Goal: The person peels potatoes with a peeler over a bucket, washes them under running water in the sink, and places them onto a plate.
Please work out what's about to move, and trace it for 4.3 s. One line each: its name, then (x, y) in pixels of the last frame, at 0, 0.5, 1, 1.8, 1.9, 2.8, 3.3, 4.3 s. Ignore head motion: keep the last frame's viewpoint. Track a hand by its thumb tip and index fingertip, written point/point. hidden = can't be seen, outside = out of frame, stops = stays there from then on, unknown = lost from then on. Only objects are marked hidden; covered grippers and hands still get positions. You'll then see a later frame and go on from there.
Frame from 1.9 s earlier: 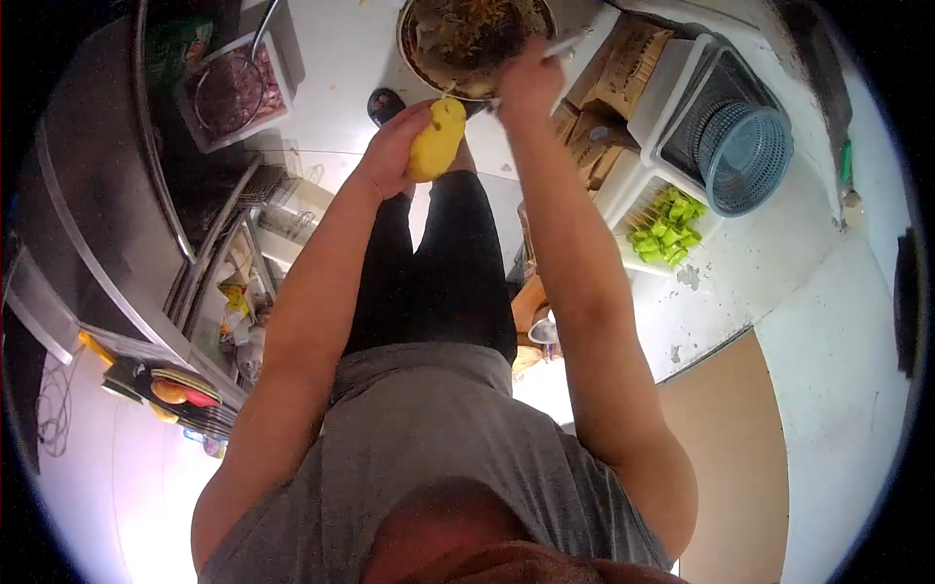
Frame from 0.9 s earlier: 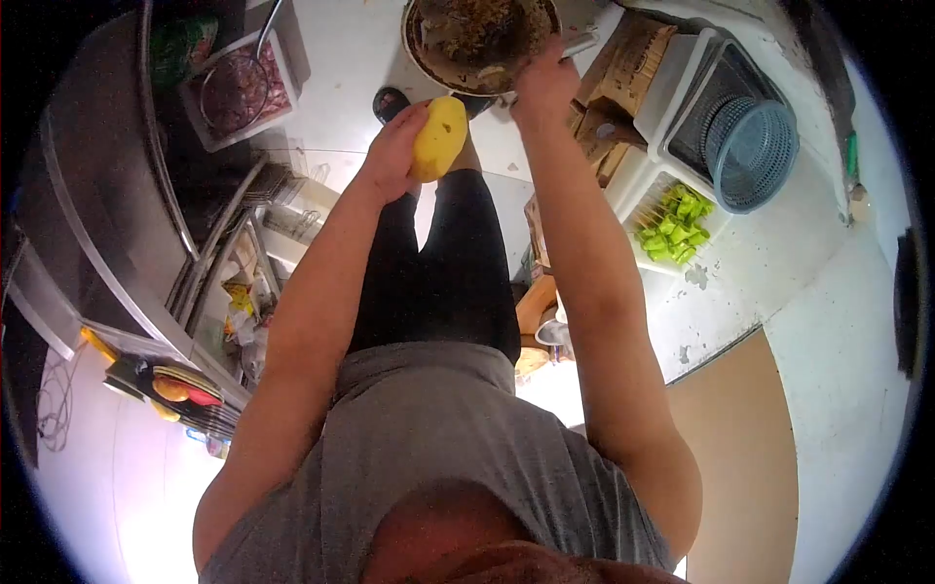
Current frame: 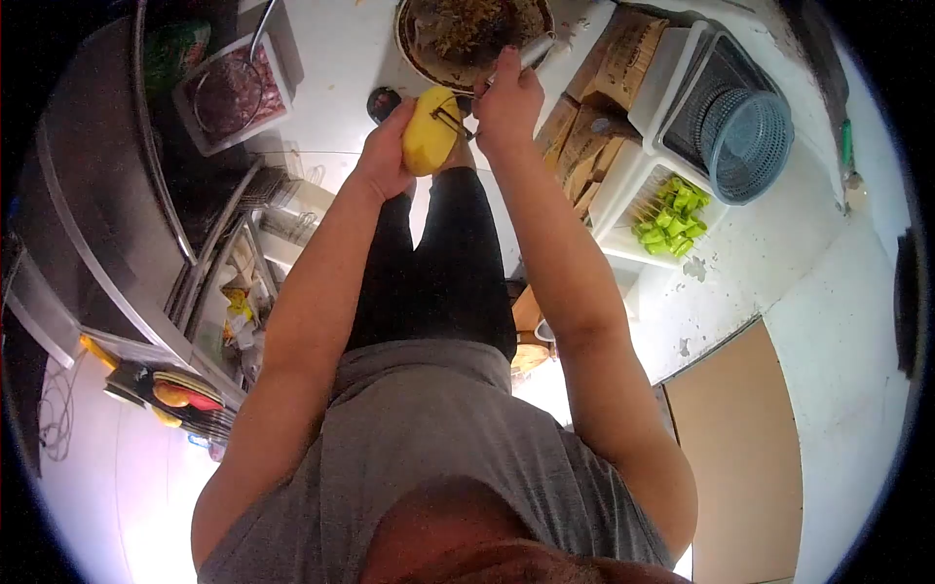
metal vegetable peeler: (497, 82) (538, 72) (524, 64) (521, 76) (514, 78) (534, 52) (536, 53) (509, 96)
left hand: (405, 97)/(442, 103) (409, 111)/(448, 116) (404, 111)/(447, 114) (399, 99)/(436, 101) (406, 97)/(445, 101) (406, 100)/(443, 106) (399, 100)/(446, 108) (403, 91)/(434, 84)
right hand: (511, 51)/(497, 69) (561, 40)/(536, 45) (535, 38)/(515, 49) (543, 50)/(520, 58) (540, 48)/(520, 58) (552, 24)/(527, 37) (550, 21)/(530, 38) (536, 73)/(512, 78)

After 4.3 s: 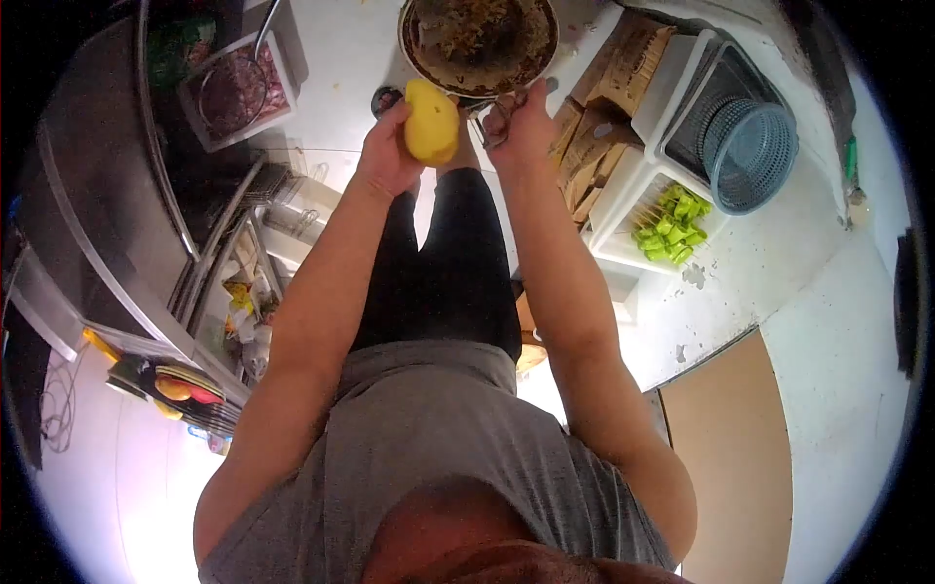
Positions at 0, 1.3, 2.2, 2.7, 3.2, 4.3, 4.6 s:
metal vegetable peeler: (510, 107) (519, 108) (516, 94) (543, 61) (508, 63) (497, 58) (488, 68)
left hand: (404, 101)/(436, 93) (416, 107)/(445, 102) (411, 100)/(442, 94) (413, 102)/(446, 97) (412, 97)/(441, 92) (415, 82)/(447, 89) (423, 82)/(450, 82)
right hand: (538, 84)/(513, 88) (551, 82)/(526, 92) (546, 65)/(521, 74) (555, 31)/(534, 37) (521, 30)/(508, 43) (502, 32)/(500, 48) (499, 37)/(498, 48)

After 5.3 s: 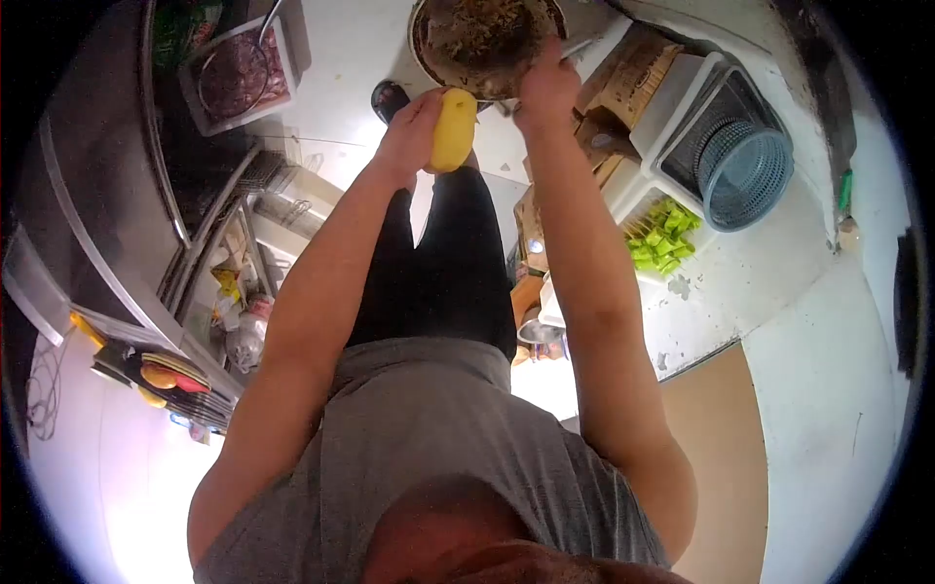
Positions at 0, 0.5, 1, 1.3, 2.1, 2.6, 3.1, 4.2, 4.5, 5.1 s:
peeled yellow potato: (451, 130) (457, 140) (450, 130) (458, 130) (463, 148) (454, 143) (453, 137) (452, 148) (446, 143) (440, 150)
metal vegetable peeler: (544, 73) (533, 81) (561, 96) (522, 124) (538, 94) (541, 86) (505, 96) (527, 96) (514, 102) (534, 99)
left hand: (435, 99)/(454, 98) (447, 105)/(463, 107) (434, 100)/(452, 100) (425, 104)/(443, 95) (479, 171)/(469, 127) (470, 170)/(452, 114) (471, 166)/(457, 116) (451, 153)/(459, 119) (438, 136)/(461, 118) (418, 132)/(461, 123)
right hand: (547, 44)/(529, 56) (546, 49)/(525, 63) (582, 73)/(559, 83) (561, 103)/(538, 108) (554, 66)/(530, 77) (548, 57)/(530, 71) (530, 69)/(513, 85) (535, 66)/(524, 79) (529, 69)/(511, 80) (552, 65)/(533, 78)

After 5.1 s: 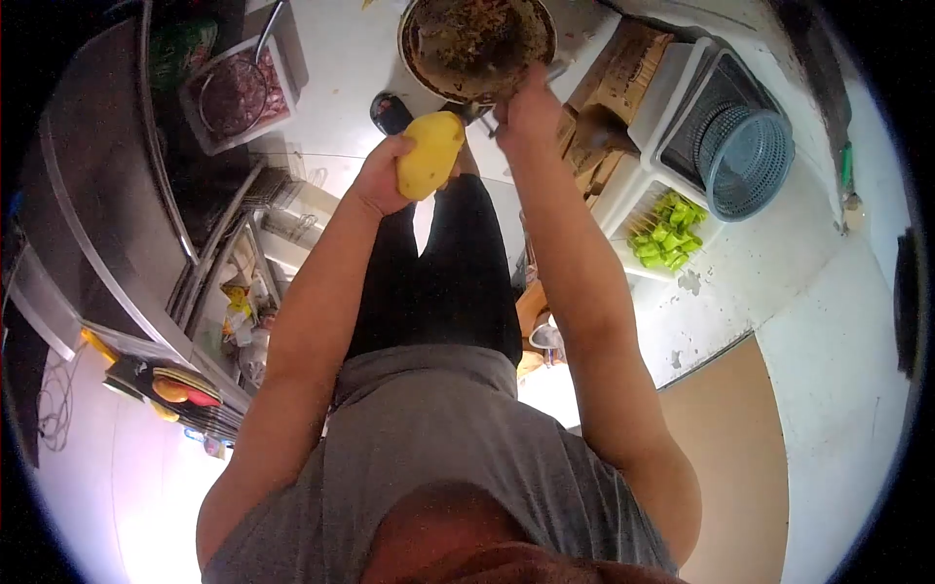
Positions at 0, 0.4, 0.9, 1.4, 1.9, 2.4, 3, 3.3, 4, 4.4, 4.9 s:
metal vegetable peeler: (520, 96) (509, 103) (525, 85) (525, 82) (495, 84) (519, 85) (501, 94) (511, 95) (541, 83) (527, 86) (503, 80)
left hand: (406, 137)/(450, 126) (411, 136)/(454, 124) (408, 121)/(448, 111) (413, 117)/(443, 109) (408, 108)/(450, 108) (414, 120)/(459, 121) (416, 116)/(457, 118) (419, 117)/(456, 116) (414, 112)/(457, 119) (426, 121)/(461, 119) (418, 109)/(457, 114)
right hand: (535, 61)/(518, 75) (516, 59)/(502, 77) (538, 48)/(520, 63) (523, 46)/(507, 60) (509, 44)/(499, 57) (534, 47)/(517, 62) (516, 55)/(498, 71) (526, 56)/(506, 70) (549, 50)/(534, 62) (542, 54)/(521, 66) (519, 50)/(509, 66)

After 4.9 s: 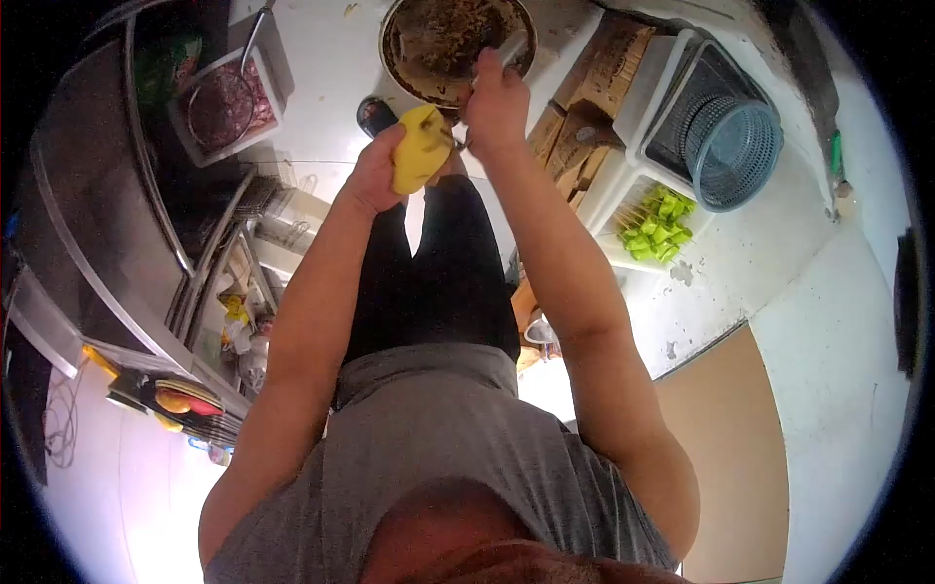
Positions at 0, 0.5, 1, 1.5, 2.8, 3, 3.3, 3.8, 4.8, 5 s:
peeled yellow potato: (421, 149) (420, 157) (421, 155) (424, 144) (417, 119) (431, 117) (467, 101) (433, 111) (41, 333) (37, 333)
metal vegetable peeler: (481, 86) (522, 76) (498, 89) (526, 71) (547, 44) (573, 49) (518, 106) (636, 79) (397, 203) (360, 128)
left hand: (397, 120)/(437, 122) (399, 118)/(444, 130) (402, 117)/(445, 131) (398, 110)/(434, 119) (419, 102)/(429, 94) (432, 92)/(446, 87) (452, 61)/(481, 66) (434, 74)/(420, 78) unknown
right hand: (495, 55)/(486, 71) (533, 45)/(509, 54) (509, 49)/(492, 59) (549, 40)/(520, 49) (546, 39)/(548, 37) (537, 51)/(547, 39) (511, 94)/(525, 66) (607, 78)/(614, 51) (350, 213)/(407, 181) (312, 131)/(359, 110)

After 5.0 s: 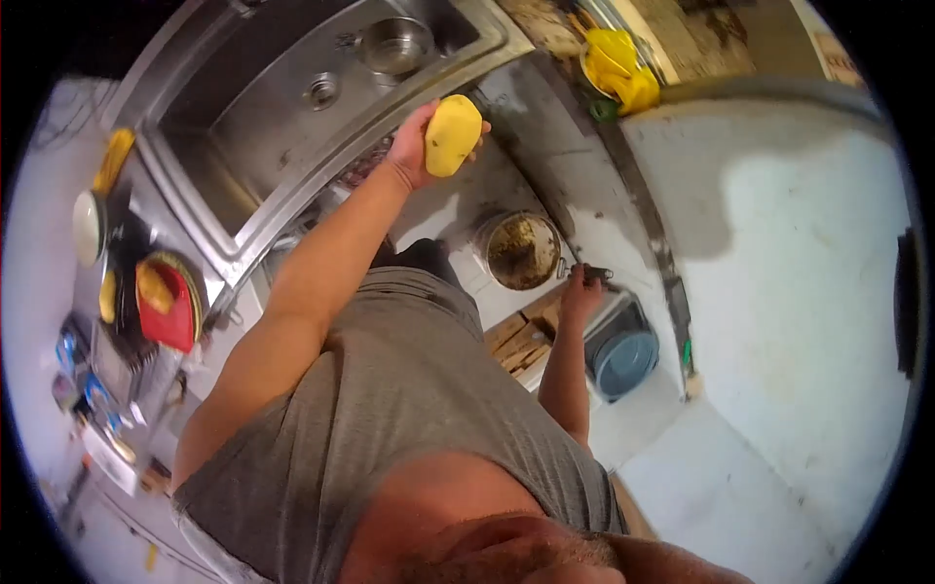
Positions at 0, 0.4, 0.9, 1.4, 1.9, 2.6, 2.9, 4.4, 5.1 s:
peeled yellow potato: (453, 136) (337, 119) (280, 104) (277, 114) (279, 102) (290, 101) (290, 100) (281, 28) (282, 30)
metal vegetable peeler: (584, 273) (526, 152) outside hidden hidden hidden hidden (485, 10) (475, 7)
left hand: (436, 102)/(474, 111) (309, 99)/(338, 96) (255, 91)/(277, 85) (244, 109)/(266, 101) (248, 98)/(270, 90) (262, 100)/(283, 91) (260, 98)/(282, 87) (269, 25)/(269, 24) (267, 30)/(269, 24)
right hand: (580, 265)/(579, 268) (519, 150)/(521, 154) outside outside outside outside outside (468, 11)/(467, 15) (459, 9)/(459, 12)

